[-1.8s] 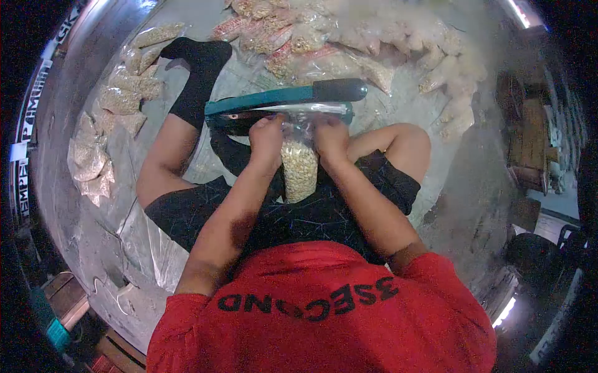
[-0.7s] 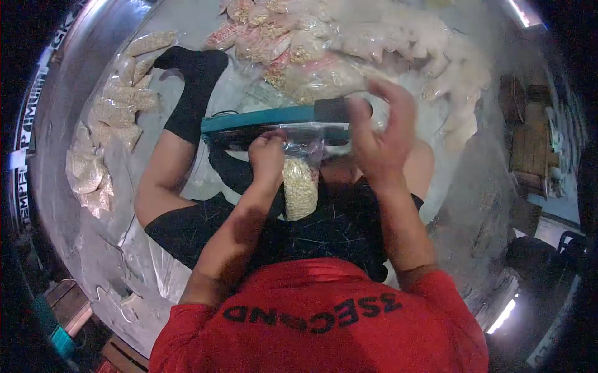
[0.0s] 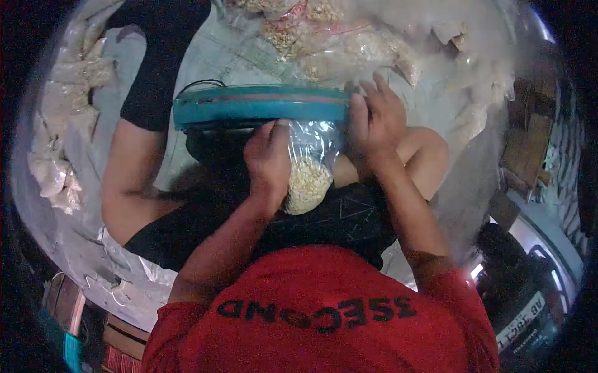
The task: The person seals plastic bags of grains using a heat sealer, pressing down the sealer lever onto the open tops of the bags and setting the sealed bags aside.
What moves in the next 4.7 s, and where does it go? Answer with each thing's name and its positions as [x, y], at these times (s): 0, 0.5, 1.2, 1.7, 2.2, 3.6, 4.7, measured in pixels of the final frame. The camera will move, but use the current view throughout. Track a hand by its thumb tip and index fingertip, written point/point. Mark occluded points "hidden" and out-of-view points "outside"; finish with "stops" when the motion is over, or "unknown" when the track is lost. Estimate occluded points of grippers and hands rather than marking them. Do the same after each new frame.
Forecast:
teal heat sealer: [276, 109] [274, 120] [274, 108] [279, 104] [285, 98] stops
clear plastic bag of grains: [309, 174] [308, 157] [312, 177] [310, 180] [318, 237] hidden [320, 288]
left hand: [284, 126]/[287, 128] [302, 133]/[306, 134] [299, 139]/[310, 140] [300, 139]/[307, 138] [311, 248]/[320, 233] [313, 245]/[309, 224] [317, 281]/[317, 263]
right hand: [355, 98]/[364, 83] [353, 95]/[362, 77] [355, 101]/[367, 82] [383, 133]/[399, 109] [315, 261]/[317, 213] [469, 105]/[469, 106] [325, 316]/[319, 296]

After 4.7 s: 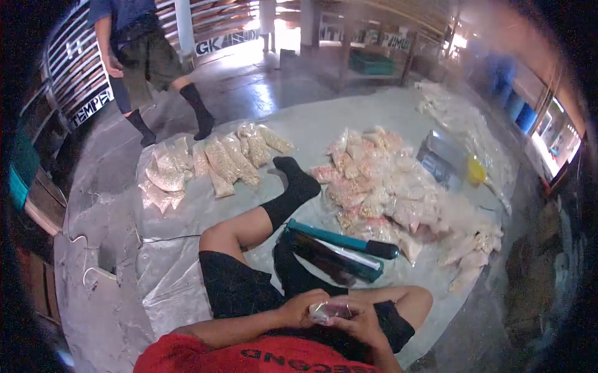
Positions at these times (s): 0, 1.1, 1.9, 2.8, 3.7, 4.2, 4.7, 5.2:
clear plastic bag of grains: [329, 312] [334, 292] [330, 291] [331, 292] [333, 286] [337, 270] [335, 274] [333, 288]
left hand: [324, 323]/[330, 304] [332, 270]/[328, 271] [336, 250]/[336, 255] [333, 255]/[336, 259] stops
right hand: [328, 321]/[330, 306] [362, 271]/[359, 273] [358, 263]/[358, 264] [372, 264]/[374, 266] [368, 254]/[372, 248] stops

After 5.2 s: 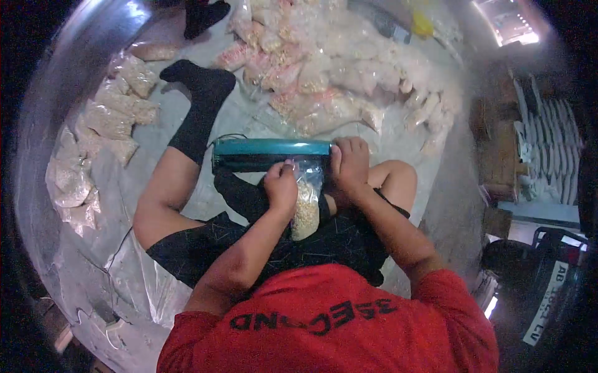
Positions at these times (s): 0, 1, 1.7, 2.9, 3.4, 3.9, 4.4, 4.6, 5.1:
clear plastic bag of grains: [306, 202] [253, 227] [124, 116] hidden hidden hidden hidden hidden hidden
clear plastic bag of grains: hidden hidden hidden [494, 161] [329, 242] [323, 240] [322, 244] [323, 241] [319, 231]
left hand: [288, 162]/[294, 166] [181, 224]/[204, 201] [120, 101]/[112, 95] [438, 217]/[448, 192] [323, 246]/[319, 233] [303, 240]/[301, 236] [307, 231]/[301, 227] [305, 226]/[302, 222] [300, 202]/[299, 203]
right hand: [335, 148]/[338, 139] [289, 267]/[279, 246] [348, 223]/[349, 205] [519, 145]/[511, 148] [340, 229]/[335, 230] [334, 230]/[334, 223] [343, 228]/[338, 221] [348, 216]/[342, 211] [349, 193]/[340, 194]

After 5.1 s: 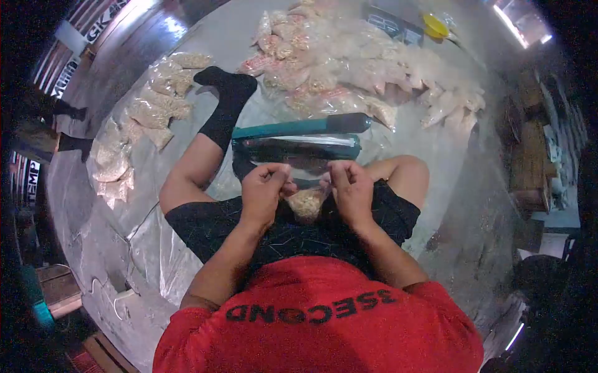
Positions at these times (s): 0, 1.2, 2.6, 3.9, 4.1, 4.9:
clear plastic bag of grains: [306, 199] [307, 189] [308, 188] [306, 177] [307, 181] [309, 200]
left hand: [285, 166]/[288, 170] [294, 145]/[297, 149] [293, 148]/[299, 150] [302, 151]/[309, 155] [302, 149]/[310, 153] [301, 176]/[310, 184]
right hand: [336, 164]/[330, 167] [324, 143]/[320, 151] [335, 128]/[340, 126] [337, 128]/[339, 126] [337, 128]/[341, 126] [312, 235]/[312, 195]

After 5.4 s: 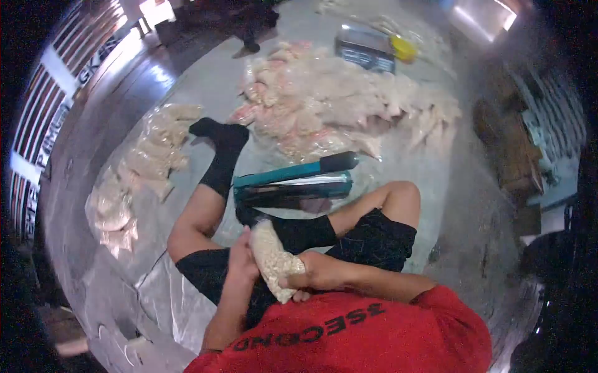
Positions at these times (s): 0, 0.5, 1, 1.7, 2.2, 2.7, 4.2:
clear plastic bag of grains: [276, 261] [162, 131] hidden hidden hidden hidden hidden
clear plastic bag of grains: hidden hidden [408, 107] [313, 243] [314, 230] [311, 226] [312, 221]
left hand: [246, 228]/[265, 229] [149, 131]/[140, 128] [304, 225]/[303, 219] [301, 230]/[299, 225] [292, 197]/[294, 202] [293, 188]/[295, 187] [296, 193]/[301, 195]
right hand: [281, 280]/[286, 284] [396, 123]/[405, 115] [421, 96]/[421, 95] [329, 222]/[323, 220] [329, 190]/[325, 194] [324, 179]/[327, 186] [328, 172]/[328, 164]

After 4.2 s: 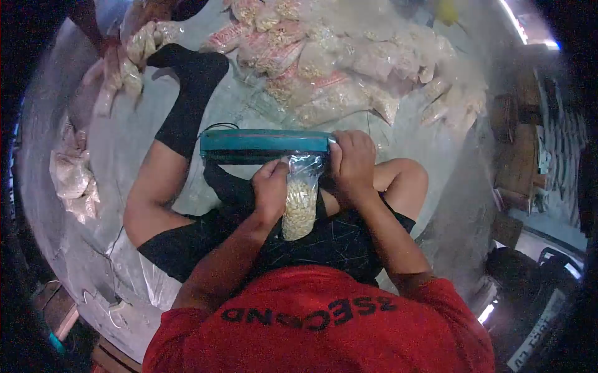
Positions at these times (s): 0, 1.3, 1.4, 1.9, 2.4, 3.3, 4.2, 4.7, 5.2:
clear plastic bag of grains: [301, 201] [300, 205] [299, 207] [300, 208] [305, 244] [81, 94] [105, 105] stops
clear plastic bag of grains: hidden hidden hidden hidden hidden hidden [318, 255] [308, 272] [304, 229]
left hand: [284, 161]/[291, 164] [285, 161]/[291, 167] [285, 160]/[292, 167] [285, 166]/[291, 168] [290, 238]/[297, 235] [83, 98]/[73, 96] [323, 271]/[316, 240] [283, 262]/[281, 252] [289, 201]/[287, 194]
right hand: [334, 146]/[337, 134] [337, 147]/[340, 136] [335, 150]/[340, 138] [381, 181]/[404, 160] [309, 265]/[292, 234] [432, 88]/[443, 85] [359, 255]/[362, 247] [337, 261]/[330, 251] [338, 177]/[331, 175]

